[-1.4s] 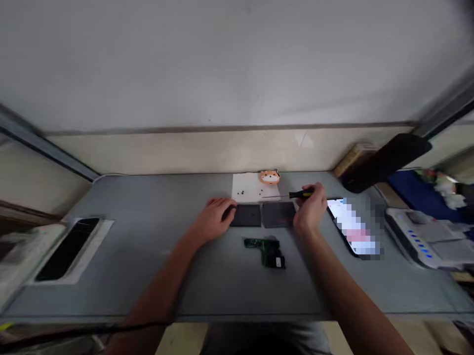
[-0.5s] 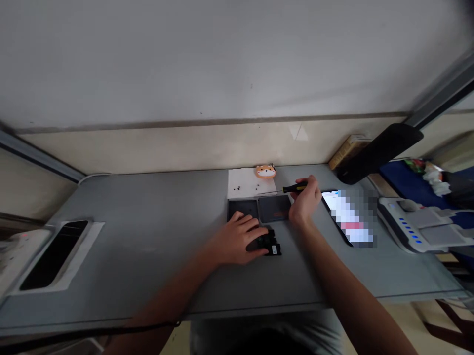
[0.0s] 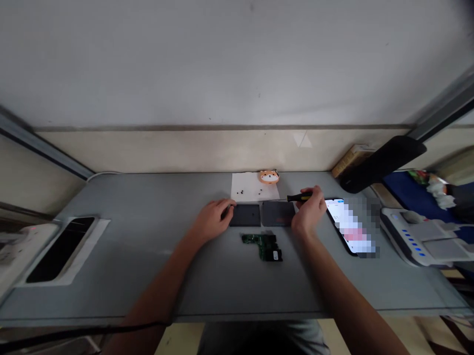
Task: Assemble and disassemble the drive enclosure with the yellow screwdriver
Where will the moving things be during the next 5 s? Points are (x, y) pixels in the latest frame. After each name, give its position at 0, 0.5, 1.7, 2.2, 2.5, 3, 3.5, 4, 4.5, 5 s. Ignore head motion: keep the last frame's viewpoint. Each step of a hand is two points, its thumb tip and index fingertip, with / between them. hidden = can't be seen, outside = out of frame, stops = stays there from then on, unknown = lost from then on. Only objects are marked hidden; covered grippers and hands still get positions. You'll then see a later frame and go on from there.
yellow and black screwdriver: (298, 198) (298, 195) (301, 193) (292, 192) (293, 192) (289, 203) (287, 198) (300, 246) (282, 248) (271, 210)
green circuit board: (266, 247) (266, 247) (266, 247) (266, 247) (266, 247) (266, 247) (266, 247) (266, 247) (262, 236) (258, 204)
left hand: (229, 207)/(236, 207) (229, 211)/(232, 216) (229, 210)/(234, 214) (229, 211)/(234, 214) (229, 210)/(233, 214) (228, 210)/(232, 214) (229, 210)/(234, 213) (224, 203)/(228, 199) (219, 201)/(224, 200) (224, 207)/(228, 206)
right hand: (315, 185)/(304, 192) (315, 182)/(304, 191) (316, 176)/(307, 187) (309, 173)/(299, 187) (311, 173)/(299, 186) (305, 183)/(290, 199) (304, 177)/(292, 192) (279, 243)/(286, 245) (265, 249)/(265, 238) (257, 212)/(261, 208)

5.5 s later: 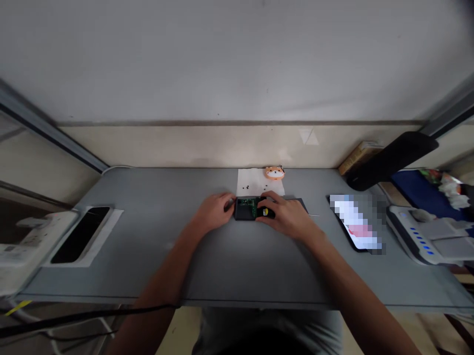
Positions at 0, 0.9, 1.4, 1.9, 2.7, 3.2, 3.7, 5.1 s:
yellow and black screwdriver: (270, 213) (279, 209) (295, 187) (291, 186) (300, 187) (300, 188) (293, 197) (289, 202)
left hand: (230, 204)/(235, 204) (233, 200)/(237, 202) (260, 220)/(262, 202) (258, 220)/(261, 203) (258, 220)/(256, 208) (258, 221)/(256, 209) (253, 204)/(254, 205) (259, 212)/(260, 207)
right hand: (258, 216)/(257, 207) (265, 205)/(263, 206) (301, 176)/(291, 187) (295, 177)/(287, 187) (317, 172)/(300, 185) (317, 173)/(300, 187) (304, 177)/(291, 195) (289, 195)/(290, 199)

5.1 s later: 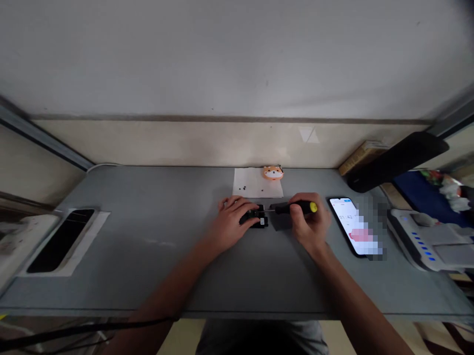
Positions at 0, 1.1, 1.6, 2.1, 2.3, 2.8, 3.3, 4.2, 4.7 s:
yellow and black screwdriver: (289, 208) (284, 203) (280, 192) (278, 189) (277, 193) (277, 191) (276, 192) (284, 196) (285, 196)
right hand: (290, 201)/(290, 205) (273, 196)/(278, 203) (267, 183)/(273, 192) (292, 171)/(273, 184) (279, 182)/(284, 189) (285, 178)/(278, 186) (286, 176)/(277, 186) (287, 177)/(279, 193) (281, 178)/(288, 191)

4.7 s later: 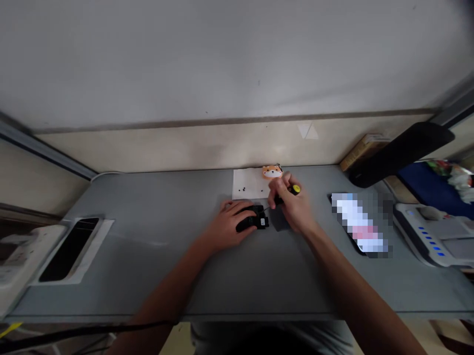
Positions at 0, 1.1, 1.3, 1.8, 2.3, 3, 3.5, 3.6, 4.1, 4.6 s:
yellow and black screwdriver: (282, 197) (278, 196) (279, 192) (281, 195) (283, 186) (278, 190) (276, 193) (275, 192) (268, 195) (266, 197)
left hand: (254, 225)/(256, 218) (254, 226)/(256, 218) (253, 226)/(255, 216) (257, 226)/(258, 219) (255, 227)/(259, 218) (244, 207)/(246, 206) (244, 209)/(247, 205) (240, 205)/(242, 196) (234, 202)/(238, 207) (237, 204)/(239, 212)
right hand: (276, 180)/(285, 192) (273, 184)/(280, 193) (291, 173)/(269, 181) (291, 173)/(278, 184) (278, 178)/(279, 184) (285, 175)/(279, 183) (279, 179)/(276, 185) (279, 179)/(275, 185) (265, 186)/(266, 191) (264, 188)/(265, 192)

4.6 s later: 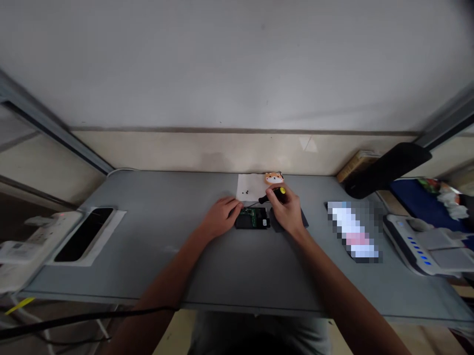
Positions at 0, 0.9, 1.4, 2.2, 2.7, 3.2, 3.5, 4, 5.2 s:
yellow and black screwdriver: (268, 197) (269, 198) (268, 198) (255, 194) (256, 190) (258, 193) (258, 190) (261, 195) (258, 191)
right hand: (266, 189)/(267, 194) (267, 190)/(268, 195) (266, 189)/(267, 194) (248, 189)/(251, 194) (248, 177)/(254, 184) (259, 182)/(259, 189) (266, 175)/(256, 184) (264, 178)/(259, 192) (262, 179)/(265, 189)

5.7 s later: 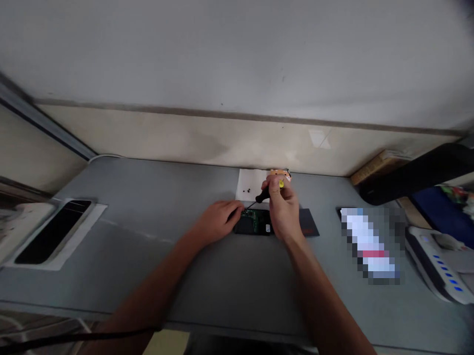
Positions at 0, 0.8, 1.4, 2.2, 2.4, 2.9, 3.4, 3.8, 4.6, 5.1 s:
yellow and black screwdriver: (265, 194) (270, 198) (268, 196) (270, 192) (271, 198) (270, 194) (269, 193) (274, 198) (318, 197) (313, 230)
left hand: (240, 210)/(245, 213) (240, 210)/(244, 214) (240, 209)/(244, 213) (239, 209)/(243, 215) (240, 210)/(244, 214) (239, 209)/(243, 212) (239, 210)/(244, 214) (238, 211)/(244, 213) (240, 215)/(244, 211) (240, 237)/(248, 208)
right hand: (273, 177)/(265, 188) (272, 177)/(271, 189) (287, 176)/(268, 183) (289, 171)/(279, 181) (278, 178)/(278, 189) (282, 178)/(276, 187) (288, 172)/(269, 181) (271, 179)/(277, 189) (330, 171)/(322, 190) (305, 243)/(292, 221)

